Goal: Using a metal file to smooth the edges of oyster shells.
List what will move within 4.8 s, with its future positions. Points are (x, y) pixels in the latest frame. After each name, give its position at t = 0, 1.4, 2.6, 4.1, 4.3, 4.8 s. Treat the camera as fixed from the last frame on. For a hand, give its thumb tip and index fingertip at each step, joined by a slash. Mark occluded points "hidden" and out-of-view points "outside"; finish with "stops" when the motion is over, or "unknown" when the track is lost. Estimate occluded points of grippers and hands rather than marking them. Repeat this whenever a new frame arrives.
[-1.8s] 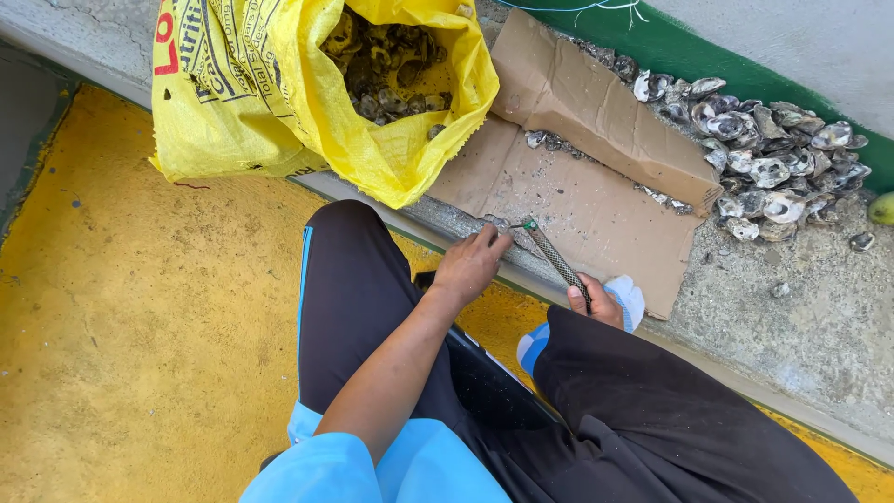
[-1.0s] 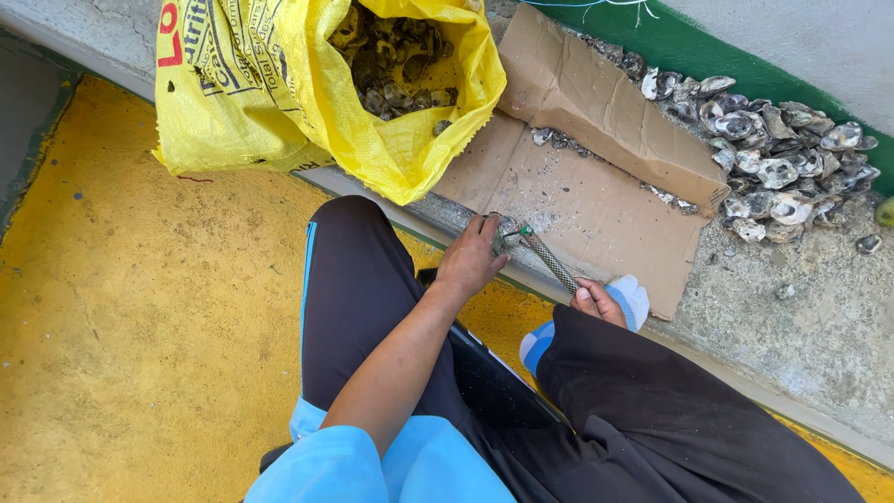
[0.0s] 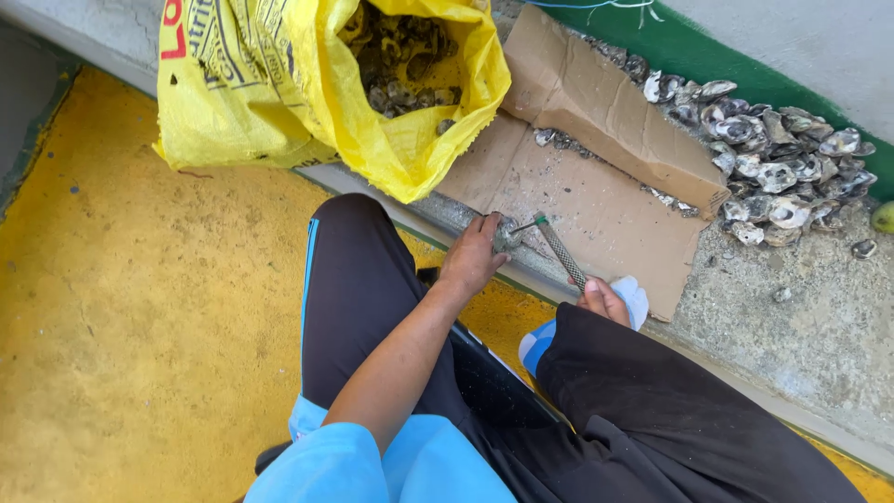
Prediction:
ribbed metal rod with spike and green tip: (563, 256) (560, 264) (587, 281) (580, 278) (554, 262) (538, 270)
left hand: (507, 260)/(499, 216) (519, 252)/(498, 214) (512, 257)/(510, 209) (493, 247)/(487, 252) stops
right hand: (590, 284)/(572, 281) (587, 298)/(579, 284) (584, 319)/(570, 312) (598, 304)/(579, 299) (586, 296)/(571, 296) (566, 302)/(557, 304)

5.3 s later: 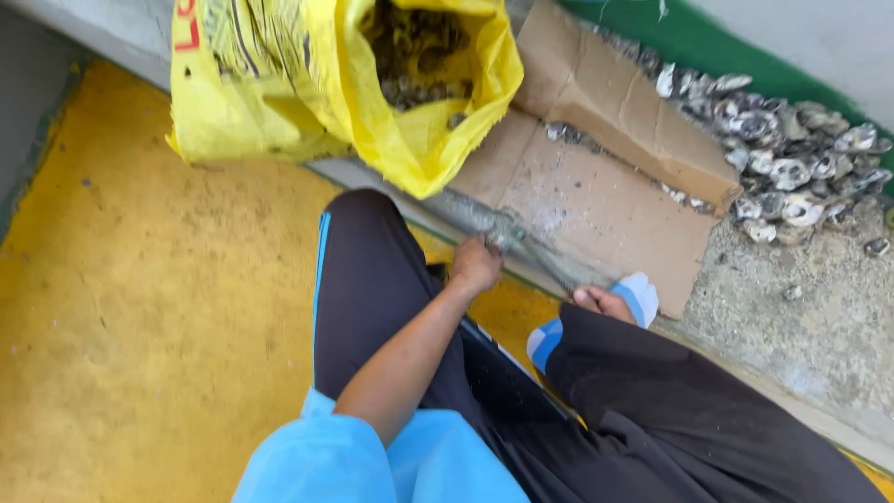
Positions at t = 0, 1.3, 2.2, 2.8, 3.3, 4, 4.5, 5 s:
ribbed metal rod with spike and green tip: (546, 265) (578, 278) (563, 278) (583, 270) (589, 266) (613, 269) stops
small grey oyster shell: (500, 239) (504, 239) (504, 239) (506, 238) (503, 239) (503, 238) (513, 244) (533, 250)
left hand: (499, 247)/(489, 249) (507, 246)/(508, 270) (508, 244)/(509, 269) (508, 248)/(511, 273) (508, 245)/(509, 270) (509, 245)/(507, 269) (524, 268)/(497, 272) (515, 259)/(542, 227)
right hand: (577, 295)/(572, 306) (601, 309)/(587, 310) (596, 308)/(583, 311) (611, 312)/(599, 309) (598, 311)/(589, 305) (598, 314)/(593, 302) stops

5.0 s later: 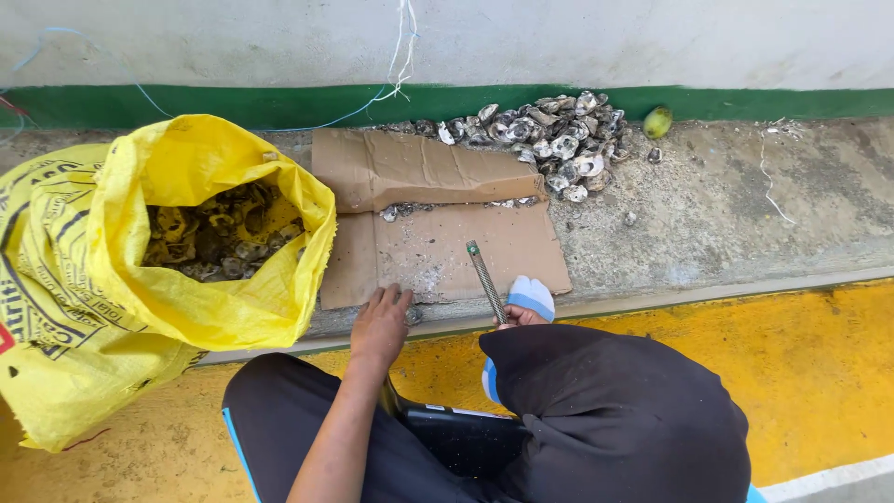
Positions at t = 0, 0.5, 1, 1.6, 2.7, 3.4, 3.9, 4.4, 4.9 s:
ribbed metal rod with spike and green tip: (489, 285) (489, 282) (491, 279) (483, 302) (481, 318) (481, 321) (475, 319) (466, 304) (480, 299)
left hand: (403, 329)/(408, 290) (426, 323)/(408, 294) (432, 329)/(417, 303) (432, 327)/(415, 299) (425, 317)/(401, 298) (424, 318)/(401, 295) (421, 322)/(403, 296) (416, 321)/(403, 299) (418, 328)/(404, 304)
right hand: (498, 328)/(495, 319) (500, 322)/(496, 317) (506, 322)/(500, 315) (498, 339)/(493, 336) (520, 342)/(504, 325) (511, 322)/(499, 325) (491, 337)/(485, 325) (485, 319)/(483, 309) (488, 317)/(484, 302)

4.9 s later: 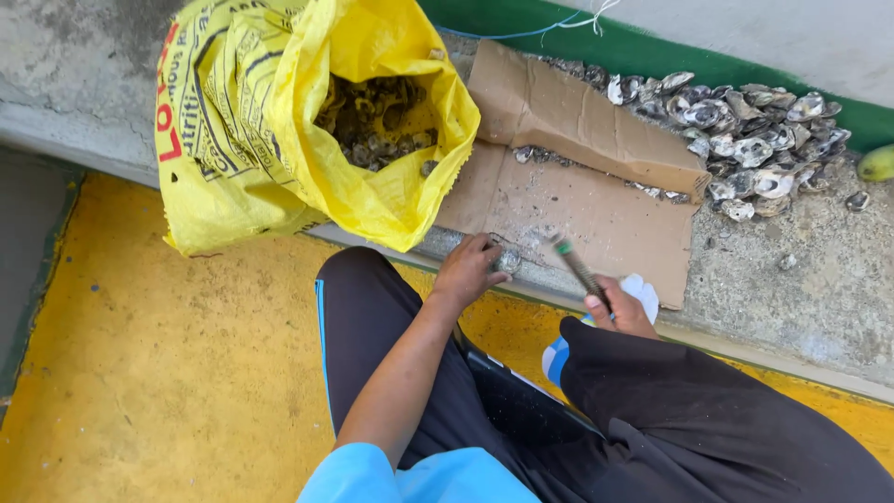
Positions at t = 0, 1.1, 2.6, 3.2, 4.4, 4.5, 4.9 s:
ribbed metal rod with spike and green tip: (585, 277) (568, 271) (561, 270) (558, 263) stops
right hand: (588, 299)/(588, 281) (582, 297)/(590, 276) (574, 293)/(577, 280) (573, 285)/(571, 285) stops

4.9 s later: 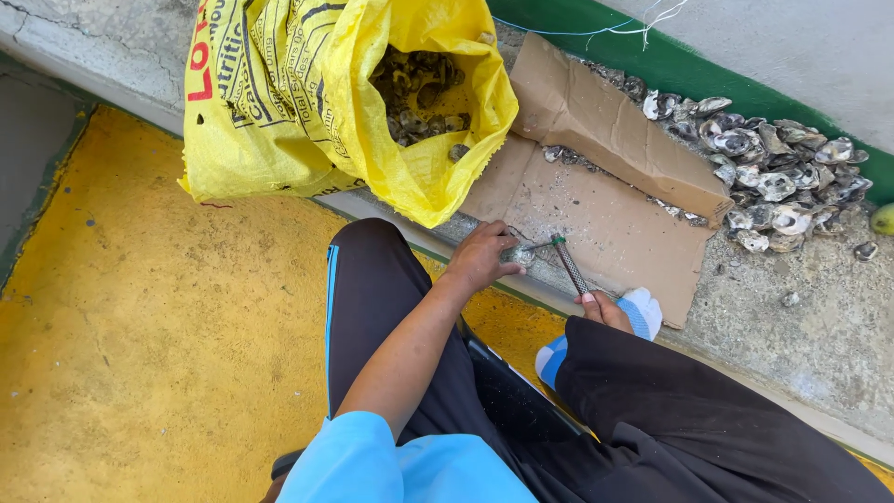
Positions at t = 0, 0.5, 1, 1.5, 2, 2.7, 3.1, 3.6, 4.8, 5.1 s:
ribbed metal rod with spike and green tip: (573, 270) (567, 270) (574, 271) (589, 267) (600, 262) (606, 260) (574, 277) (574, 278) (619, 261) (592, 261)
right hand: (585, 296)/(577, 303) (580, 296)/(572, 304) (586, 298)/(579, 303) (598, 296)/(585, 298) (601, 295)/(591, 294) (610, 294)/(599, 292) (584, 308)/(580, 307) (588, 308)/(585, 304) (608, 295)/(603, 289) (593, 298)/(602, 295)

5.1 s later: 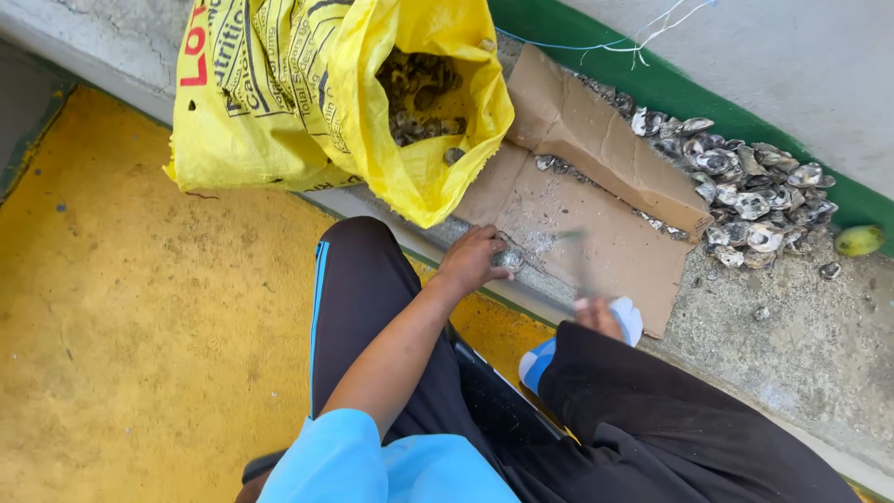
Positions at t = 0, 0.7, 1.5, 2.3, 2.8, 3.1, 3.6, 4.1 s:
ribbed metal rod with spike and green tip: (580, 268) (597, 267) (579, 273) hidden hidden outside (563, 456) (543, 322)
small grey oyster shell: (508, 260) (505, 262) (506, 260) (504, 254) (498, 270) (483, 260) (468, 271) (484, 269)
left hand: (508, 283)/(504, 253) (509, 281)/(506, 249) (508, 282)/(505, 250) (513, 268)/(502, 242) (499, 287)/(506, 251) (489, 278)/(489, 245) (472, 292)/(477, 255) (488, 287)/(482, 254)
right hand: (581, 304)/(588, 302) (593, 301)/(586, 293) (581, 302)/(575, 297) outside outside outside outside/(547, 479) (537, 364)/(547, 352)

